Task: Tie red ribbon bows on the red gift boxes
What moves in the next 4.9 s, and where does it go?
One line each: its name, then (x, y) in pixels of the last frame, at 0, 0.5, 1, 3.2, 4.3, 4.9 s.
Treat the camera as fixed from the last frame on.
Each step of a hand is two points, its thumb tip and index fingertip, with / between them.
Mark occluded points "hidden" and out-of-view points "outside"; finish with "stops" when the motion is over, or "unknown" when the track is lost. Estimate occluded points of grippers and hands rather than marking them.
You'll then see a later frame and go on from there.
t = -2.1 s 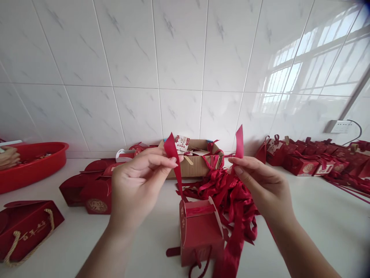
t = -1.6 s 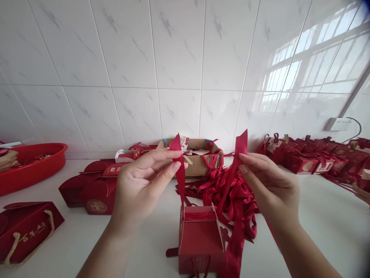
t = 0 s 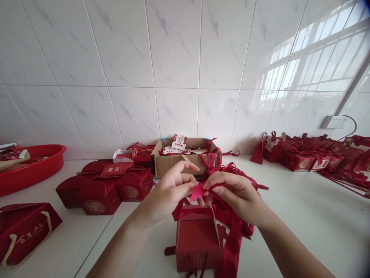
red satin bow ribbon: (198, 193) (195, 193) (195, 191) (192, 215) (195, 222) (196, 225)
left hand: (202, 182)/(201, 173) (198, 174)/(199, 173) (173, 172)/(167, 170) (184, 224)/(181, 222) (188, 230)/(171, 222) (189, 234)/(174, 226)
right hand: (214, 185)/(205, 188) (218, 190)/(198, 196) (232, 190)/(221, 197) (201, 226)/(207, 228) (208, 225)/(220, 225) (206, 234)/(205, 218)

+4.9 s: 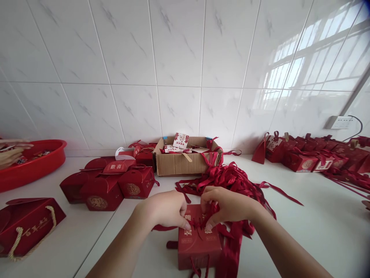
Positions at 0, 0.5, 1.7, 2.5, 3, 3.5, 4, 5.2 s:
small red gift box with cord handle: (199, 239) (198, 233) (200, 233) (199, 236) (210, 225) (220, 229) (217, 239) (215, 232)
red satin bow ribbon: (197, 222) (197, 217) (205, 209) (196, 205) (211, 200) (212, 199) (210, 198) (213, 205)
left hand: (190, 231)/(175, 223) (183, 222)/(174, 219) (198, 221)/(185, 211) (187, 216)/(178, 211) (200, 199)/(193, 204) (206, 196)/(200, 200) (212, 190)/(213, 193) (211, 204)/(209, 206)
right hand: (208, 232)/(206, 216) (209, 223)/(217, 216) (213, 208)/(208, 207) (201, 208)/(204, 212) (215, 198)/(217, 198) (217, 193)/(219, 196) (212, 207)/(215, 215) (216, 206)/(212, 202)

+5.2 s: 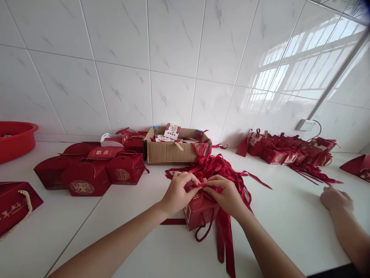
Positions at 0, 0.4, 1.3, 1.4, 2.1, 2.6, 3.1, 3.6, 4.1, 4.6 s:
small red gift box with cord handle: (201, 208) (199, 208) (192, 213) (194, 214) (195, 215) (193, 214) (193, 213) (196, 210) (197, 211) (199, 211)
red satin bow ribbon: (201, 187) (200, 187) (201, 192) (202, 192) (202, 195) (201, 199) (201, 199) (203, 198) (206, 194) (206, 194)
left hand: (199, 186)/(197, 187) (197, 184)/(197, 185) (196, 191)/(199, 192) (196, 191)/(199, 193) (197, 191)/(199, 195) (193, 187)/(198, 192) (194, 187)/(192, 191) (193, 188)/(189, 194) (205, 186)/(194, 192) (206, 189)/(192, 194)
right hand: (203, 188)/(200, 185) (202, 188)/(198, 195) (206, 189)/(203, 189) (209, 191)/(207, 187) (211, 188)/(199, 187) (214, 196)/(196, 203) (217, 199)/(197, 206) (214, 194)/(199, 203) (213, 189)/(211, 185) (214, 187)/(215, 185)

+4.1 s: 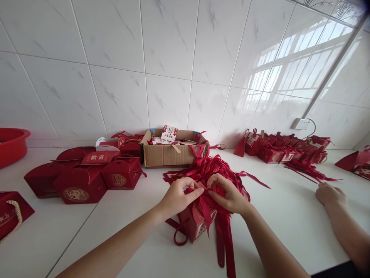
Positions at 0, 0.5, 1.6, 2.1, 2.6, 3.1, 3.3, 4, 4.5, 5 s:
small red gift box with cord handle: (196, 215) (198, 215) (198, 216) (198, 213) (199, 207) (270, 173) (265, 172) stops
red satin bow ribbon: (204, 197) (205, 197) (203, 198) (201, 199) (197, 194) (273, 165) (268, 163) stops
large bunch of red ribbons: (215, 172) (215, 172) (215, 172) (215, 172) (215, 172) (215, 172) (215, 172) (200, 175) (182, 152) (169, 135)
left hand: (204, 189)/(192, 195) (204, 192)/(191, 197) (204, 197)/(190, 198) (186, 173)/(189, 183) (186, 179)/(183, 187) (186, 180)/(183, 189) stops
right hand: (211, 192)/(209, 188) (213, 190)/(213, 188) (216, 186)/(232, 188) (223, 202)/(210, 177) (216, 220)/(201, 182) (257, 168)/(286, 177) (228, 174)/(249, 157) (208, 174)/(207, 173) unknown

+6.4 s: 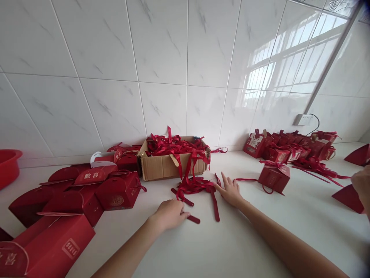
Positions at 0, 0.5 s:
small bunch of red ribbons: (195, 186) (187, 186)
flat red strip with flower end: (215, 206) (215, 216)
left hand: (190, 214)/(180, 219) (178, 201)/(186, 200)
right hand: (214, 183)/(222, 173) (183, 203)/(184, 183)

